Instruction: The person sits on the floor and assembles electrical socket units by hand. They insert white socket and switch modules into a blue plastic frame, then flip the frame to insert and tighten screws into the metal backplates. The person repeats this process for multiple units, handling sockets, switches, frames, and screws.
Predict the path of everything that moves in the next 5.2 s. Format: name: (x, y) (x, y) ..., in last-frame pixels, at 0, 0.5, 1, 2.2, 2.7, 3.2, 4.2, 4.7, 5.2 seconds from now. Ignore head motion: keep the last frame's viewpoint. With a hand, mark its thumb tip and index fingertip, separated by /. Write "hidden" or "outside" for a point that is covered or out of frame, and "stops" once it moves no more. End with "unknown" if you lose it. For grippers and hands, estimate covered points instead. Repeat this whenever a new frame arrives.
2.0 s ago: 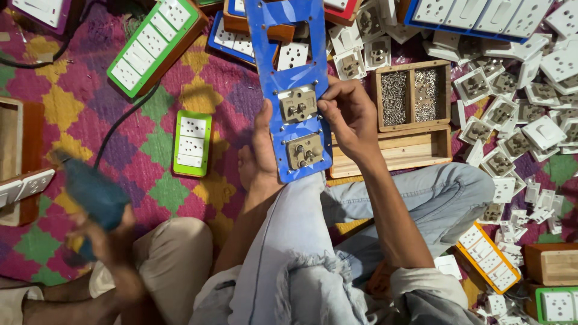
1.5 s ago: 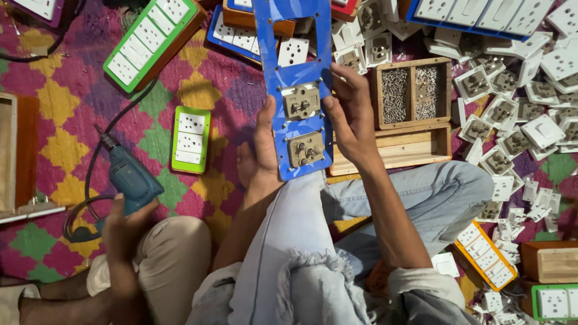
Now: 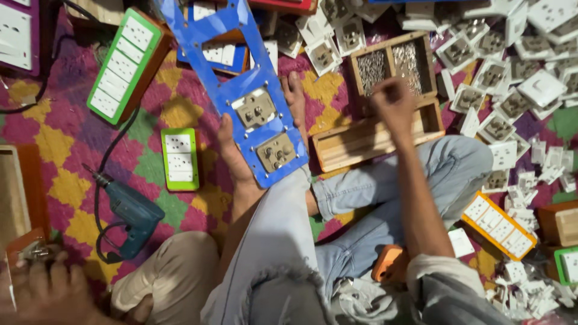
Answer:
blue plastic socket frame: (242, 83) (272, 85) (327, 70) (336, 115) (338, 119) (333, 115) (336, 114) stops
left hand: (163, 156)/(210, 110) outside/(7, 248) (250, 161)/(254, 92) (318, 147)/(331, 91) (325, 148)/(331, 93) (323, 144)/(327, 89) (320, 141)/(328, 92) (320, 141)/(329, 93) (320, 144)/(343, 101)
right hand: (377, 94)/(378, 87) (360, 137)/(344, 115) (334, 147)/(335, 116) (345, 160)/(340, 154) (350, 39)/(348, 31) outside (364, 118)/(367, 96) (383, 78)/(383, 73) (374, 69)/(372, 64)

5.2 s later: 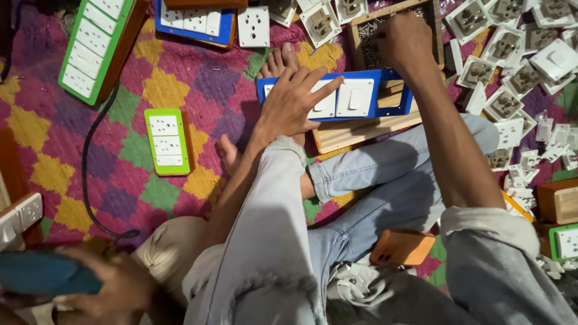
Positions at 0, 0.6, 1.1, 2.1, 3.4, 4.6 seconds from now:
blue plastic socket frame: (335, 96) (334, 97) (335, 97) (336, 97) (349, 29) (390, 92)
white switch module: (355, 97) (354, 98) (354, 98) (353, 101) outside (419, 38)
left hand: (317, 124)/(342, 77) (316, 125)/(341, 79) (317, 125)/(344, 78) (320, 123)/(339, 77) (330, 92)/(379, 34) (358, 154)/(387, 83)
right hand: (376, 39)/(375, 33) (375, 40)/(383, 40) (378, 71)/(377, 60) (344, 87)/(353, 77) (411, 60)/(409, 56) (440, 77)/(469, 62)

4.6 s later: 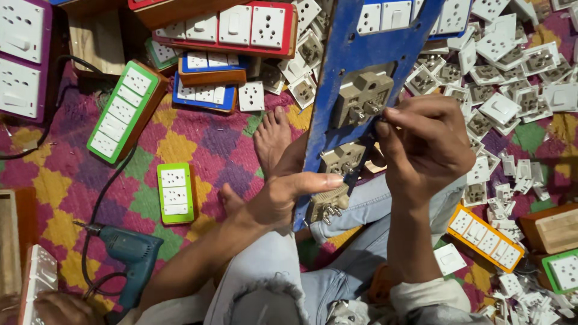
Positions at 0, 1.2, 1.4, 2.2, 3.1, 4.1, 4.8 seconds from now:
blue plastic socket frame: (350, 134) (322, 110) (281, 105) (229, 115) (238, 115) (248, 124) (236, 118)
white switch module: (363, 97) (327, 71) (274, 71) (208, 83) (222, 82) (238, 90) (219, 91)
left hand: (331, 179)/(350, 129) (317, 156)/(338, 109) (290, 147)/(312, 98) (240, 157)/(262, 99) (244, 158)/(278, 120) outside (218, 159)/(262, 121)
right hand: (380, 121)/(395, 110) (436, 105)/(429, 104) (433, 116)/(427, 117) (314, 98)/(317, 96) (310, 100)/(320, 86) (322, 106)/(326, 98) (378, 114)/(379, 109)

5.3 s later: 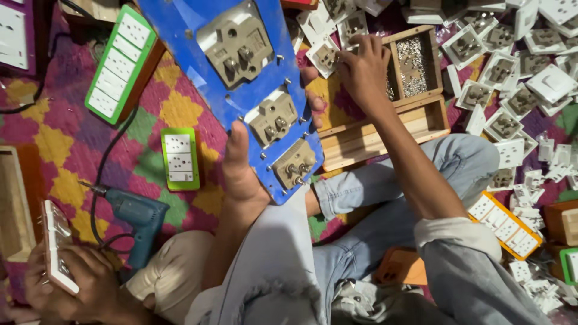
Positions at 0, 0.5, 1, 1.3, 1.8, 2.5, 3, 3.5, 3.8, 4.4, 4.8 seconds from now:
blue plastic socket frame: (255, 88) (253, 92) (253, 92) (254, 93) (255, 92) (258, 88) (252, 88) (253, 87) (255, 89) (265, 96) (274, 99)
white switch module: (236, 47) (236, 48) (235, 48) (234, 48) (237, 48) (242, 47) (234, 48) (237, 48) (238, 46) (257, 56) (271, 55)
white socket module with beige back: (324, 56) (317, 62) (317, 66) (318, 69) (322, 74) (327, 60) (333, 44) stops
left hand: (233, 131)/(289, 79) (227, 131)/(287, 77) (228, 127)/(287, 74) (227, 129)/(286, 74) (229, 129)/(288, 73) (231, 125)/(295, 89) (229, 127)/(287, 72) (229, 127)/(295, 90) (226, 123)/(290, 85) (222, 128)/(281, 93) (216, 128)/(274, 93)
right hand: (342, 66)/(340, 55) (334, 73)/(338, 62) (330, 78)/(334, 71) (331, 83)/(335, 75) (329, 94)/(332, 53) (341, 98)/(323, 78) (339, 72)/(338, 63) (323, 92)/(316, 82) (335, 61)/(335, 64) (307, 70)/(312, 53) (306, 67)/(310, 55)

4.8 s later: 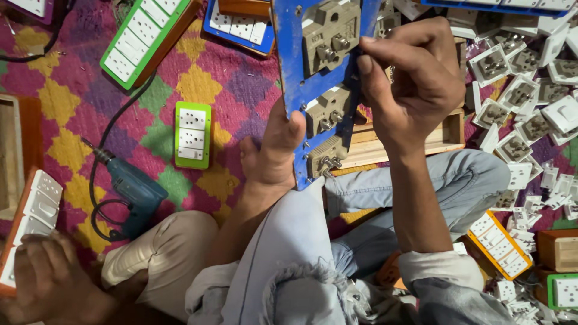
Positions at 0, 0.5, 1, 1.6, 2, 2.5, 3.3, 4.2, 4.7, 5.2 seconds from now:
blue plastic socket frame: (323, 83) (323, 83) (326, 83) (320, 78) (322, 78) (324, 77) (359, 116) (349, 119) stops
white switch module: (330, 36) (327, 36) (330, 36) (319, 32) (320, 34) (324, 31) (363, 117) (351, 110) stops
left hand: (265, 102)/(318, 77) (265, 106)/(315, 82) (263, 111)/(315, 85) (272, 114)/(331, 84) (275, 115)/(333, 85) (277, 112)/(335, 82) (368, 122)/(368, 110) (357, 118)/(354, 99) stops
right hand: (363, 55)/(372, 41) (357, 54)/(375, 45) (354, 69)/(380, 52) (347, 87)/(376, 61) (349, 89)/(376, 61) (353, 86)/(382, 57) (379, 151)/(383, 127) (411, 89)/(411, 83) (397, 104)/(397, 100) (375, 98)/(373, 94)

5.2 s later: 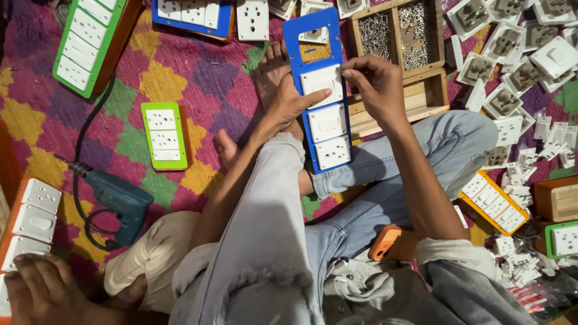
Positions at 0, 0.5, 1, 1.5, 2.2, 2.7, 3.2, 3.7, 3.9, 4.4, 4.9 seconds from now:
blue plastic socket frame: (321, 96) (321, 97) (320, 95) (326, 95) (363, 141) (354, 26) (305, 28) stops
white switch module: (322, 86) (321, 87) (319, 86) (325, 84) (349, 130) (342, 54) (304, 51) stops
left hand: (328, 93)/(323, 72) (328, 96)/(323, 73) (326, 93)/(320, 59) (329, 110)/(314, 53) (311, 137)/(353, 102) (311, 82)/(339, 67) (274, 65)/(317, 69) (269, 64)/(318, 66) (264, 60)/(316, 63) stops
right hand: (344, 70)/(342, 67) (340, 72)/(345, 59) (348, 87)/(340, 81) (346, 116)/(345, 92) (399, 145)/(381, 123) (379, 63)/(380, 40) (378, 56)/(380, 56) (371, 54)/(371, 39) (385, 40)/(385, 33) (414, 42)/(413, 40) (407, 46)/(406, 41)

